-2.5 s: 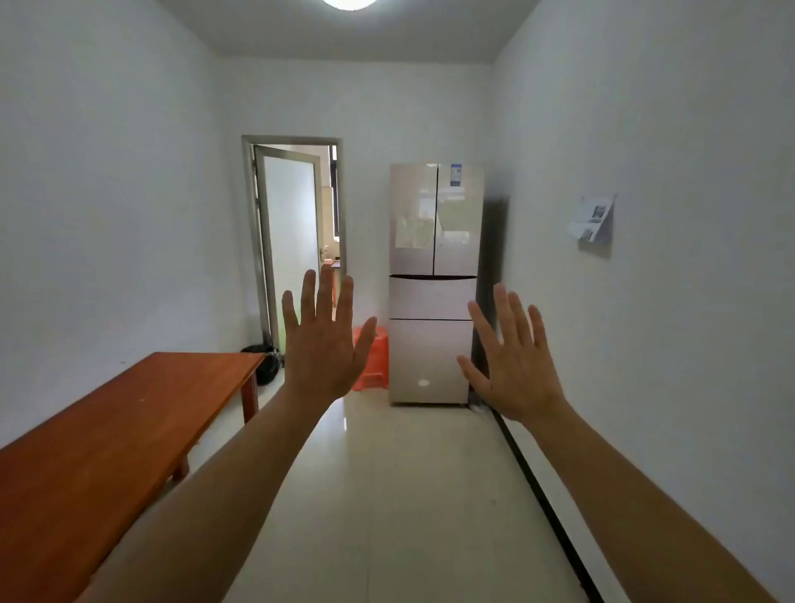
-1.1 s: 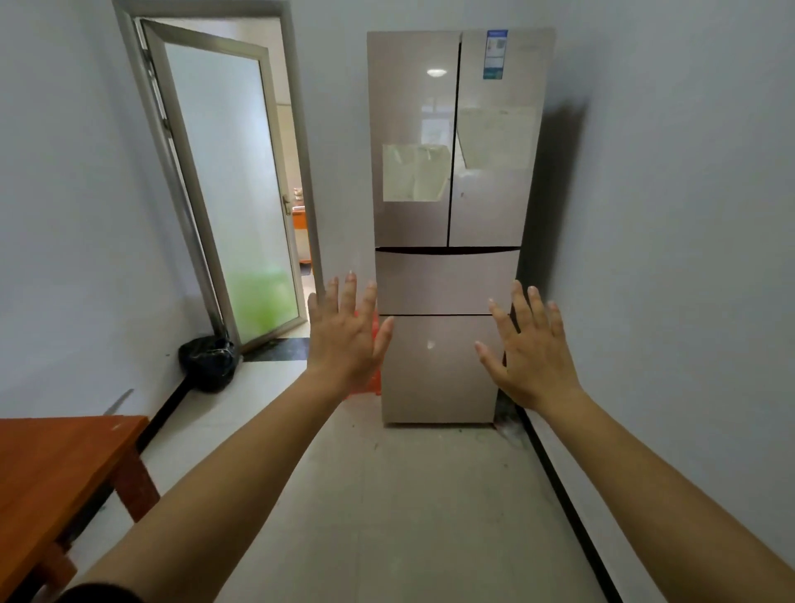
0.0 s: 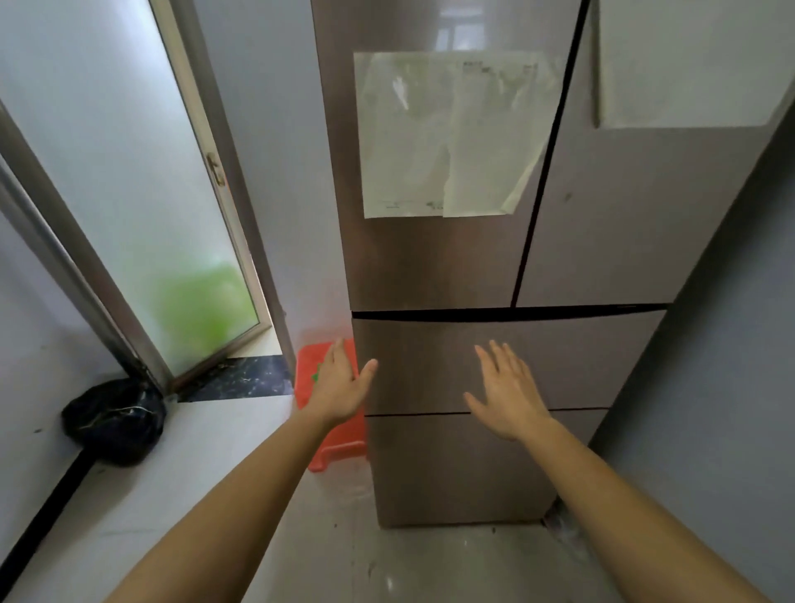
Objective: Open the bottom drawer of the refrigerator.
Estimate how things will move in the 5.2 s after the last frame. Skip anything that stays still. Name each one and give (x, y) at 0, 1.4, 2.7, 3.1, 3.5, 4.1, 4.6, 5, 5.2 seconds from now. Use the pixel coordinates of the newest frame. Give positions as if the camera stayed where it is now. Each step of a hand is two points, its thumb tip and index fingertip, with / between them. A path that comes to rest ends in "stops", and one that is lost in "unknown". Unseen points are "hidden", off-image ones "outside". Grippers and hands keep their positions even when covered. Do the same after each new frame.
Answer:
middle refrigerator door: (491, 363) (527, 378) (678, 506) (715, 510) (737, 513) (718, 460) stops
left hand: (377, 355)/(343, 338) (418, 437)/(392, 426) (794, 547)/(758, 527) outside (661, 417)/(621, 392) (448, 372)/(439, 334) (429, 371)/(431, 332) (435, 372)/(434, 328) (446, 364)/(443, 320)
right hand: (466, 386)/(482, 338) (478, 384)/(494, 398) outside outside outside (499, 377)/(513, 366) (483, 336)/(480, 335) (489, 322)/(482, 323) (491, 320)/(484, 322)

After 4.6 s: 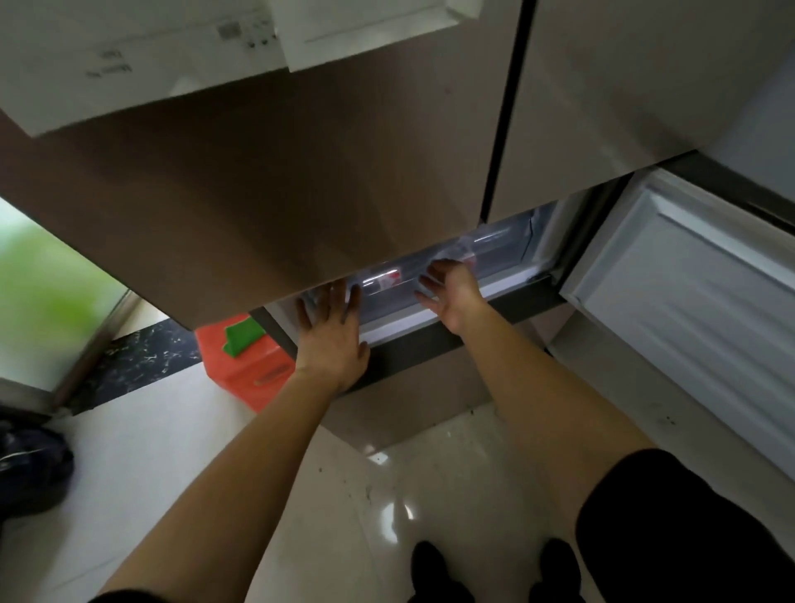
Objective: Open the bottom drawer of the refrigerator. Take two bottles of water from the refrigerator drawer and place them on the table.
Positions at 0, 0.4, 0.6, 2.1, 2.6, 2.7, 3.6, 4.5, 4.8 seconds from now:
clear plastic refrigerator drawer: (422, 276) (422, 276) (431, 269) (467, 301) (486, 326) (482, 323) (473, 334) stops
water bottle with white cap: hidden hidden hidden (517, 378) (517, 378) (517, 378) (446, 325) (466, 311) (457, 343)
water bottle with white cap: hidden hidden hidden (521, 309) (521, 309) (521, 309) (500, 299) (492, 295) (489, 309)
left hand: (370, 340)/(355, 281) (379, 336)/(357, 276) (390, 320)/(368, 260) (391, 376)/(391, 334) (405, 435)/(409, 391) (407, 434)/(410, 392) (428, 348)/(389, 329) (438, 341)/(391, 327) (427, 333)/(379, 334)
right hand: (432, 264)/(426, 262) (436, 240)/(425, 241) (438, 236)/(427, 238) (480, 317)/(471, 320) (503, 368)/(493, 374) (502, 368)/(491, 376) (501, 336)/(503, 293) (516, 325)/(515, 280) (502, 331)/(512, 298)

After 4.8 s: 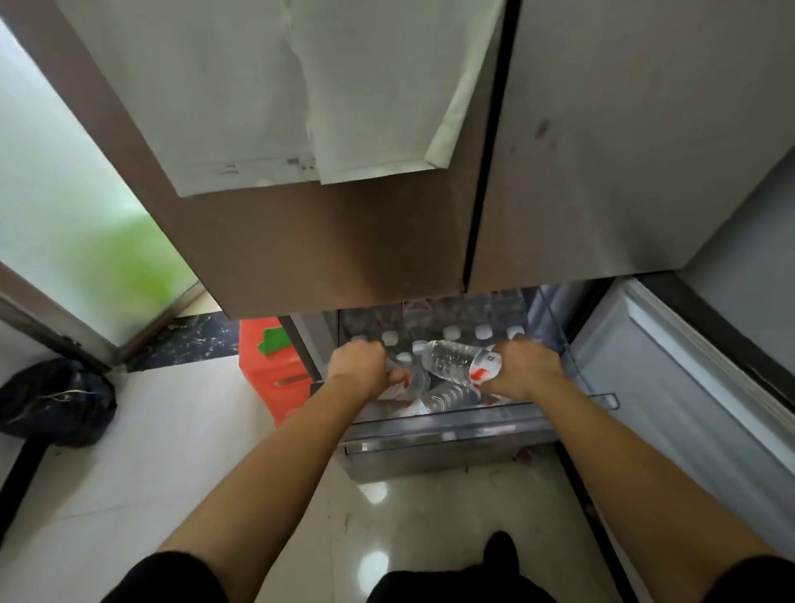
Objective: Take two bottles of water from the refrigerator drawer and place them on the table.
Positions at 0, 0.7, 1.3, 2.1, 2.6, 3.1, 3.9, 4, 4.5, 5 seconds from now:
water bottle with white cap: (391, 370) (408, 358) (427, 345) hidden hidden hidden hidden hidden hidden hidden
water bottle with white cap: (466, 363) (495, 360) (494, 336) outside hidden hidden hidden hidden hidden hidden
left hand: (409, 370)/(372, 362) (434, 365)/(402, 342) (435, 361)/(397, 343) unknown
right hand: (473, 385)/(493, 360) (481, 355)/(506, 326) (472, 360)/(476, 324) outside unknown

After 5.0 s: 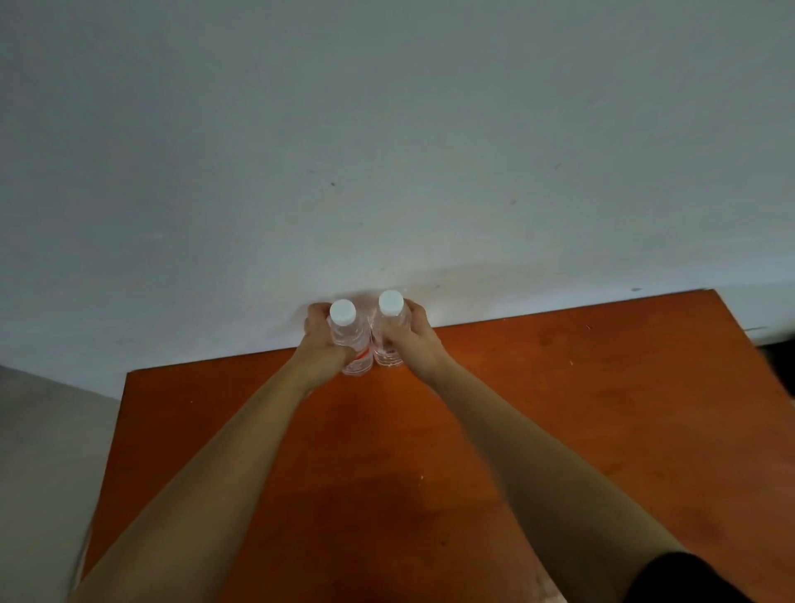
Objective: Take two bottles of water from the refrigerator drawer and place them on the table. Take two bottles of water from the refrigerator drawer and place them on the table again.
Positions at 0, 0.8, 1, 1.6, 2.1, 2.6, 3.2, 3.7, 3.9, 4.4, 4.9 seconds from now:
water bottle with white cap: (390, 329) (403, 349) stops
left hand: (358, 349)/(336, 305) (625, 367)/(587, 273) outside unknown
right hand: (375, 326)/(401, 303) (752, 411)/outside outside unknown

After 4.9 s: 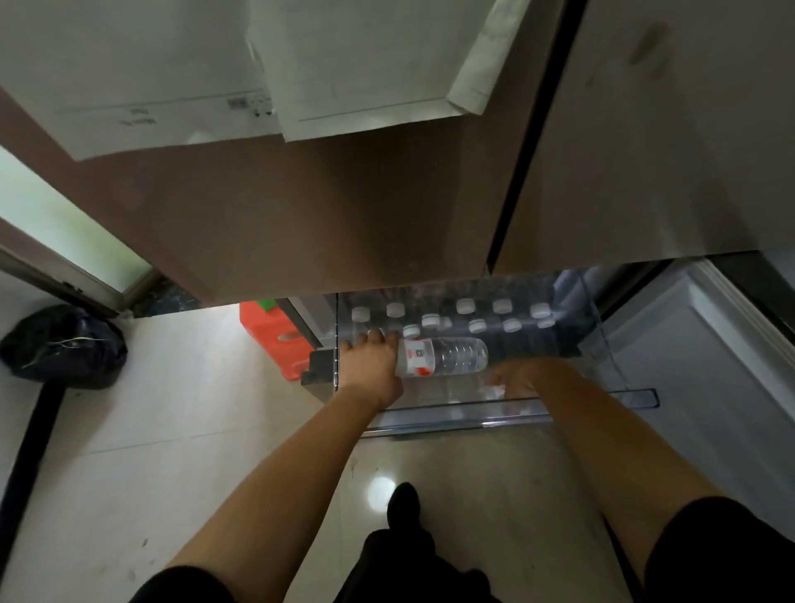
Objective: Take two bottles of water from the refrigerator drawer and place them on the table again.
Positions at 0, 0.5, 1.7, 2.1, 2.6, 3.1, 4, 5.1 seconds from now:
water bottle with white cap: (432, 357) (443, 343) (309, 437) outside hidden hidden hidden hidden
water bottle with white cap: (515, 384) (533, 340) (455, 369) outside hidden hidden hidden hidden
left hand: (393, 379)/(392, 336) (448, 349)/(433, 299) (352, 439)/(278, 406) outside unknown
right hand: (498, 398)/(488, 382) (508, 358)/(537, 320) (413, 407)/(456, 354) outside unknown

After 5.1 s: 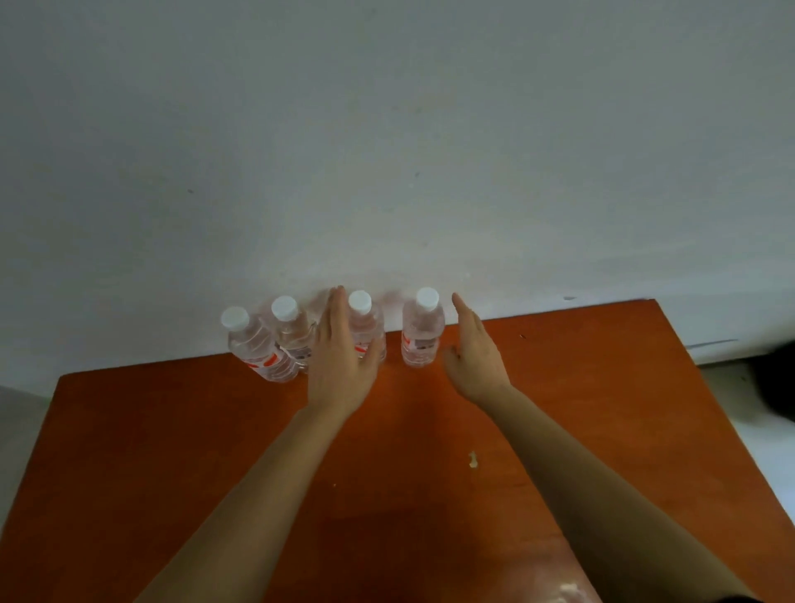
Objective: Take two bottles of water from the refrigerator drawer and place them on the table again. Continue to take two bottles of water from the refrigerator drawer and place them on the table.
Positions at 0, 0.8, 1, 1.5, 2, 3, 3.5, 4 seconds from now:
left hand: (384, 327)/(342, 286) outside unknown

